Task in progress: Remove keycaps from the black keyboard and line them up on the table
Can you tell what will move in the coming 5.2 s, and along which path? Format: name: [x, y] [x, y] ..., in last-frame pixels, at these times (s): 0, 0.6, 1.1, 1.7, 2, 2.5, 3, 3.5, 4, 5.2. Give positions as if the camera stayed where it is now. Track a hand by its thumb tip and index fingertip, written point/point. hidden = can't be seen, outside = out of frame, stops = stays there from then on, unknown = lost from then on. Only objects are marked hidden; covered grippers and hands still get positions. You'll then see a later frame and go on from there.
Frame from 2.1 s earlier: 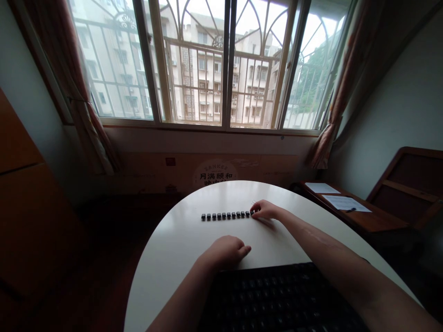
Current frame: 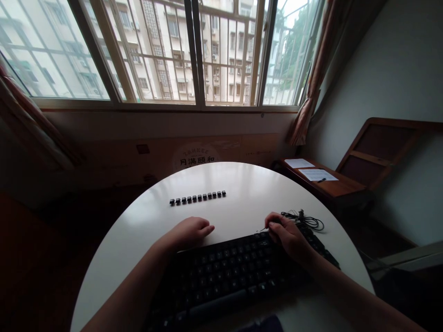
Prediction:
wire keycap puller: [276, 226] [274, 226] [273, 226] [270, 225] [270, 224] [268, 230] [274, 223] [270, 246] [279, 237] hidden
black keycap: hidden hidden hidden hidden hidden hidden [256, 227] [238, 237] hidden [231, 194]
left hand: [216, 228]/[205, 240] [215, 229]/[204, 240] [215, 230]/[204, 240] [214, 230]/[203, 241] [214, 230]/[203, 241] [214, 229]/[203, 240] [213, 233]/[203, 242] [242, 244]/[240, 242] [236, 231]/[232, 238] [216, 240]/[208, 245]
right hand: [268, 225]/[266, 228] [266, 227]/[264, 230] [265, 227]/[262, 230] [264, 226]/[261, 230] [263, 224]/[261, 228] [262, 231]/[260, 236] [267, 221]/[264, 226] [264, 250]/[254, 250] [276, 236]/[261, 243] [231, 200]/[230, 198]

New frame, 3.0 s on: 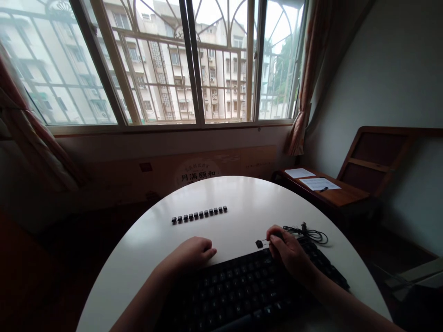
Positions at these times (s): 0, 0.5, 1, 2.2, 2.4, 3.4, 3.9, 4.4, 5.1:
wire keycap puller: [277, 239] [274, 263] [282, 253] hidden hidden hidden [288, 228] [283, 222] [282, 221]
black keycap: [259, 243] [241, 255] hidden [233, 209] stops
left hand: [217, 251]/[207, 262] [245, 262]/[244, 260] [239, 248]/[236, 256] [220, 259]/[212, 264] [220, 259]/[212, 265] [221, 255]/[211, 268] [221, 253]/[210, 267] [219, 257]/[209, 267] [215, 255]/[208, 261]
right hand: [270, 236]/[268, 242] [268, 268]/[258, 269] [278, 253]/[264, 260] [234, 215]/[232, 213] [232, 211]/[230, 210] [232, 192]/[234, 198] [299, 208]/[273, 221] [274, 221]/[267, 217] [274, 220]/[265, 216]

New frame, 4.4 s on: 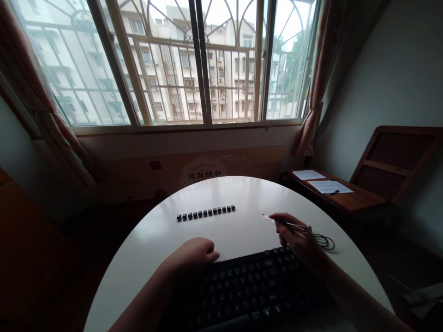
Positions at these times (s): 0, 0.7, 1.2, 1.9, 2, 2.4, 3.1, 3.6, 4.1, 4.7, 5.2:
wire keycap puller: [285, 224] [285, 223] [285, 222] [282, 235] [282, 233] [281, 233] stops
right hand: [275, 223]/[269, 218] [276, 222]/[267, 218] [278, 223]/[269, 220] [277, 239]/[274, 240] [276, 237]/[273, 239] [276, 236]/[274, 239] [276, 239]/[273, 242] [276, 238]/[273, 240] [276, 238]/[274, 241] [273, 239]/[272, 242] [272, 238]/[271, 241]

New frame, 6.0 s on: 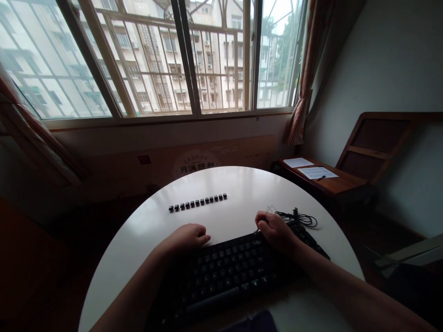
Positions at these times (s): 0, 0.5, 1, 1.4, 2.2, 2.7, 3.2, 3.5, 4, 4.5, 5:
wire keycap puller: [264, 220] [267, 224] [264, 246] [272, 244] hidden hidden hidden hidden hidden [281, 212] [278, 216]
black keycap: hidden [247, 225] [233, 233] [224, 230] [239, 224] [231, 196] stops
left hand: [212, 238]/[202, 246] [215, 237]/[204, 246] [237, 238]/[230, 245] [226, 234]/[224, 243] [223, 234]/[217, 244] [210, 231]/[203, 247] [209, 231]/[202, 248] [209, 232]/[203, 247] [209, 232]/[202, 247] [212, 231]/[202, 246] [213, 237]/[202, 249]
right hand: [259, 225]/[258, 231] [259, 224]/[257, 227] [259, 254]/[248, 251] [263, 255]/[251, 246] [241, 229]/[238, 223] [232, 200]/[231, 198] [230, 200]/[228, 196] [230, 200]/[228, 196] [233, 181]/[234, 183] [286, 197]/[274, 208] [271, 212]/[266, 216]

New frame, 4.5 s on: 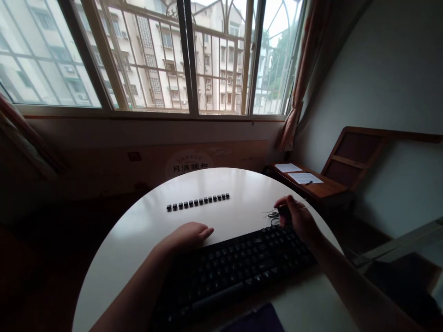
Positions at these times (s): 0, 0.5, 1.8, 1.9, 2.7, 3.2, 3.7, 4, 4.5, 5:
wire keycap puller: [283, 211] [279, 215] [276, 216] [276, 216] [282, 216] [275, 249] [272, 249] [274, 251] [276, 256] [273, 253]
black keycap: hidden hidden hidden hidden [268, 224] [244, 237] [242, 236] [242, 237] [245, 242] hidden
left hand: [216, 230]/[204, 245] [216, 236]/[204, 248] [215, 238]/[205, 246] [215, 238]/[205, 246] [214, 238]/[204, 246] [244, 242]/[237, 243] [244, 243]/[236, 249] [243, 245]/[235, 251] [243, 252]/[239, 256] [247, 257]/[243, 262]
right hand: [289, 197]/[276, 208] [273, 211]/[268, 215] [269, 210]/[271, 220] [269, 211]/[272, 221] [280, 205]/[280, 215] [275, 253]/[264, 256] [275, 262]/[258, 259] [271, 259]/[258, 257] [287, 266]/[267, 259] [262, 250]/[258, 252]

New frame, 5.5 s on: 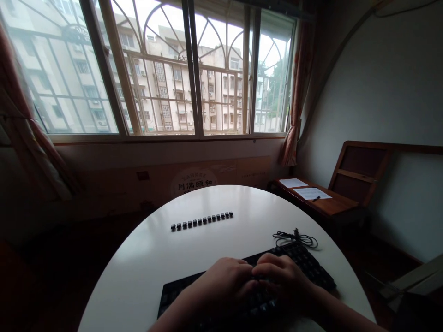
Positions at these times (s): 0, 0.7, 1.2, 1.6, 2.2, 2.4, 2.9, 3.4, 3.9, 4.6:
wire keycap puller: hidden hidden hidden hidden hidden [268, 206] [289, 229] [285, 234] [282, 237] [291, 239]
black keycap: hidden [245, 221] [236, 215] stops
left hand: [258, 286]/[260, 291] [214, 248]/[202, 264] [215, 247]/[206, 263] [214, 249]/[206, 263] [213, 250]/[204, 263] [214, 251]/[204, 263] [224, 259]/[216, 264] [227, 263]/[217, 270] stops
right hand: [258, 284]/[254, 276] [246, 224]/[246, 223] [238, 216]/[237, 214] [237, 218]/[235, 215] [240, 196]/[239, 199] [267, 189]/[256, 203] [281, 228]/[277, 229] [280, 235]/[278, 238] [277, 240]/[275, 244] [284, 238]/[281, 242]

